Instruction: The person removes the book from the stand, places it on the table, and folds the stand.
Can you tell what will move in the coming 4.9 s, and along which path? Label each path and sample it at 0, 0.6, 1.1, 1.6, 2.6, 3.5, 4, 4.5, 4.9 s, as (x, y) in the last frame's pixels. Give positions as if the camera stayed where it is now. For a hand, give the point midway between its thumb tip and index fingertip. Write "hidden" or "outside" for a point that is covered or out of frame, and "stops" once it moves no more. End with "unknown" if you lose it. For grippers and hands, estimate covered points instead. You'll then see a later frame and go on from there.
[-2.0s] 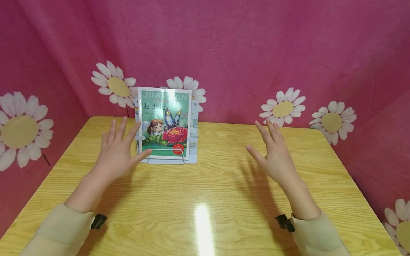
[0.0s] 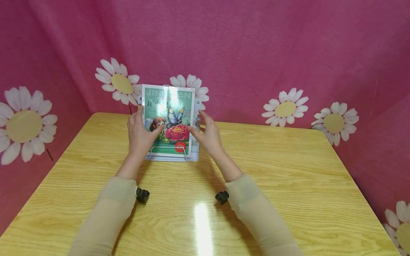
green illustrated book: (168, 121) (168, 121) (167, 121) (167, 120) (169, 116) (172, 107) (172, 99) (178, 92) (184, 88)
left hand: (157, 116) (156, 116) (157, 116) (157, 116) (155, 113) (150, 104) (150, 97) (153, 91) (159, 89)
right hand: (197, 120) (194, 121) (193, 119) (195, 123) (196, 121) (201, 111) (203, 105) (209, 100) (217, 94)

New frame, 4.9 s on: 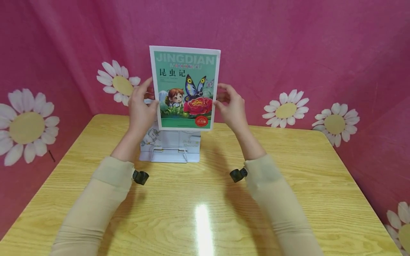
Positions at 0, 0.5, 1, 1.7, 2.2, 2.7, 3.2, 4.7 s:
green illustrated book: (185, 88) (202, 88) (220, 97) (247, 129) (258, 142) (264, 152) (266, 157) (267, 159)
left hand: (160, 90) (173, 91) (189, 100) (217, 129) (231, 139) (238, 146) (242, 149) (245, 154)
right hand: (217, 95) (234, 94) (253, 101) (277, 126) (285, 134) (287, 145) (286, 150) (284, 154)

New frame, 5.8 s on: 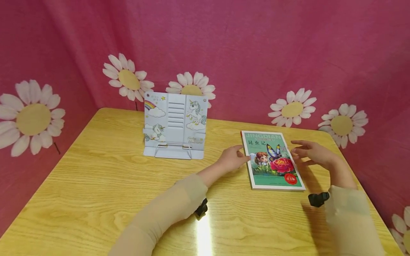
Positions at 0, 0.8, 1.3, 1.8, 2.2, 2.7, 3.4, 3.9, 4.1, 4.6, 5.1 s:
left hand: (247, 150) (246, 152) (236, 139) (214, 127) (192, 120) (168, 117) (154, 117) stops
right hand: (290, 146) (285, 128) (280, 120) (265, 122) (252, 124) (234, 126) (217, 126) (212, 124) (210, 123) stops

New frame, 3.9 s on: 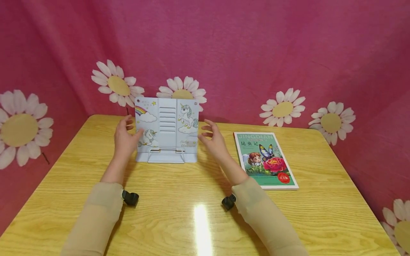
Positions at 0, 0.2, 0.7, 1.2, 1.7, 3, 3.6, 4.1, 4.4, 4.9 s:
pale blue unicorn book stand: (167, 130) (167, 130) (167, 129) (167, 130) (167, 130) (173, 134) (177, 135) (181, 136) (182, 137) (185, 138)
left hand: (143, 122) (143, 121) (144, 121) (145, 122) (145, 124) (150, 131) (154, 134) (157, 137) (159, 139) (163, 143)
right hand: (204, 127) (202, 126) (199, 126) (199, 126) (200, 126) (205, 126) (208, 125) (211, 125) (212, 125) (214, 125)

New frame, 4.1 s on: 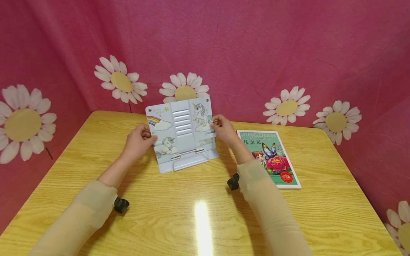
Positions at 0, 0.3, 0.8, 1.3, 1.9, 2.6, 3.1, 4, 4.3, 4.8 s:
pale blue unicorn book stand: (183, 134) (185, 135) (188, 136) (191, 138) (194, 139) stops
left hand: (159, 134) (161, 137) (165, 140) (170, 143) (175, 148) (175, 142) (173, 126) stops
right hand: (214, 123) (215, 123) (217, 123) (219, 123) (220, 122) (220, 121) (214, 127) (205, 136) (205, 136) unknown

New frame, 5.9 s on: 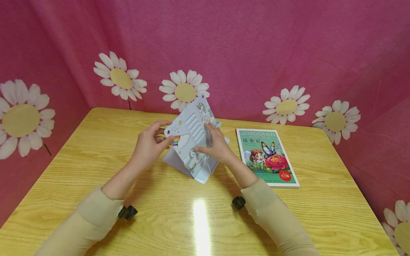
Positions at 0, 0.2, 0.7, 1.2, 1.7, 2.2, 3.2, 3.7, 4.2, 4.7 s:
left hand: (178, 130) (179, 132) (181, 135) (183, 136) (184, 138) (187, 140) (190, 143) (191, 142) (191, 142) (198, 140)

